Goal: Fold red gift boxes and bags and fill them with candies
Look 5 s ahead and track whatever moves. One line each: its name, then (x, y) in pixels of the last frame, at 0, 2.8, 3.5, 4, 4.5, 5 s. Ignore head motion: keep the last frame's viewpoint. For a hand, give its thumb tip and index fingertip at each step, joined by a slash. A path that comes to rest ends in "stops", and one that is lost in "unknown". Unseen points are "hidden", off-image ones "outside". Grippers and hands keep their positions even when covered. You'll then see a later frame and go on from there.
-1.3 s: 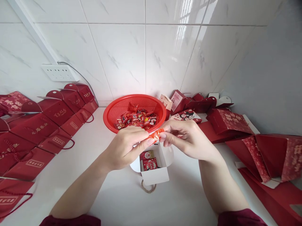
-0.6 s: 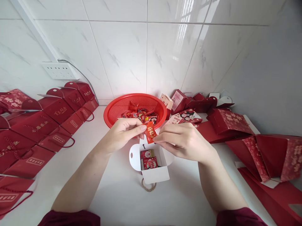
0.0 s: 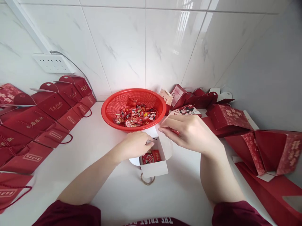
red gift box with gold rope handle: (152, 158) (150, 157) (153, 162) (155, 158) (153, 159) (144, 158)
right hand: (164, 128)/(165, 131) (168, 182)/(161, 180) (164, 168)/(159, 164) (163, 162)/(166, 139) (163, 164)/(156, 155) (154, 187)/(145, 168)

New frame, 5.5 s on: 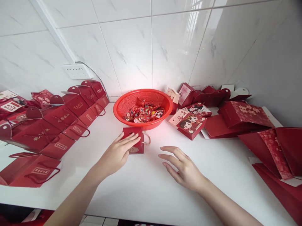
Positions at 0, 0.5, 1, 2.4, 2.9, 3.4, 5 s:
left hand: (129, 148)/(142, 138) (131, 144)/(139, 131) (137, 149)/(134, 138) unknown
right hand: (167, 164)/(159, 157) (170, 159)/(162, 156) (169, 161)/(161, 158) (171, 165)/(162, 163) (170, 165)/(162, 162) (171, 165)/(162, 162) (172, 144)/(166, 139)

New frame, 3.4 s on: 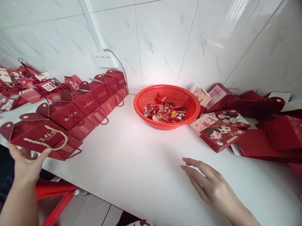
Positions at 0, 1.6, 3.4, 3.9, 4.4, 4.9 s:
red gift box with red cord handle: (249, 102) (249, 102) (236, 97) (276, 66) (194, 164) (189, 162)
right hand: (193, 174)/(183, 169) (198, 152)/(191, 145) (239, 94)/(244, 92) outside (215, 144)/(201, 143) (198, 146)/(206, 145)

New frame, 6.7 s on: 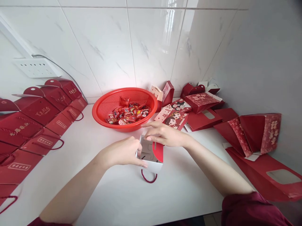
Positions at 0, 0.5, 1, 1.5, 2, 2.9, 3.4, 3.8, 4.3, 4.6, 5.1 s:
red gift box with red cord handle: (151, 154) (149, 146) (151, 147) (148, 148) (146, 150) (147, 149) (143, 149) (140, 149) stops
left hand: (148, 167)/(139, 162) (146, 162)/(135, 158) (150, 167)/(140, 162) (147, 164)/(137, 160) (148, 161)/(148, 125) (148, 164)/(134, 127) (141, 164)/(132, 127) unknown
right hand: (149, 140)/(148, 142) (154, 142)/(169, 149) (157, 138)/(162, 142) (148, 165)/(139, 132) (145, 165)/(137, 136) (157, 137)/(148, 128) (147, 172)/(149, 131) (145, 169)/(147, 129) (146, 168)/(145, 129) (146, 169)/(145, 130) (146, 169)/(144, 132)

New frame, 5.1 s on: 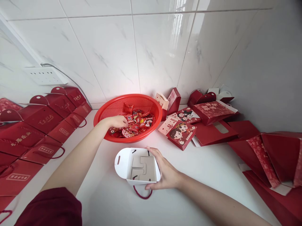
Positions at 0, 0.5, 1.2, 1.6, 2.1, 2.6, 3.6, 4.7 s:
left hand: (127, 127)/(127, 129) (122, 127)/(126, 128) (122, 132)/(124, 130) (121, 128)/(125, 125) (125, 129)/(128, 129) (121, 127)/(127, 117) (126, 111)/(125, 111) (130, 102)/(132, 99)

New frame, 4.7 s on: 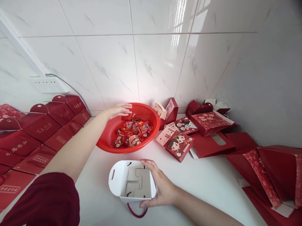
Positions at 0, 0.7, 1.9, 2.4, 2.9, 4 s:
red gift box with red cord handle: (136, 181) (136, 181) (136, 183) (135, 190) stops
red-orange wrapped candy: hidden hidden hidden (121, 131) (131, 158) (132, 168)
left hand: (129, 111)/(131, 109) (131, 126)/(132, 122) (126, 130)/(118, 129) (125, 133)/(125, 142) (133, 156)/(132, 162) (123, 153)/(126, 156)
right hand: (141, 214)/(141, 161) (142, 213)/(140, 161) (141, 213)/(141, 163) (151, 216)/(148, 159) (134, 152)/(134, 145) (141, 161)/(141, 164)

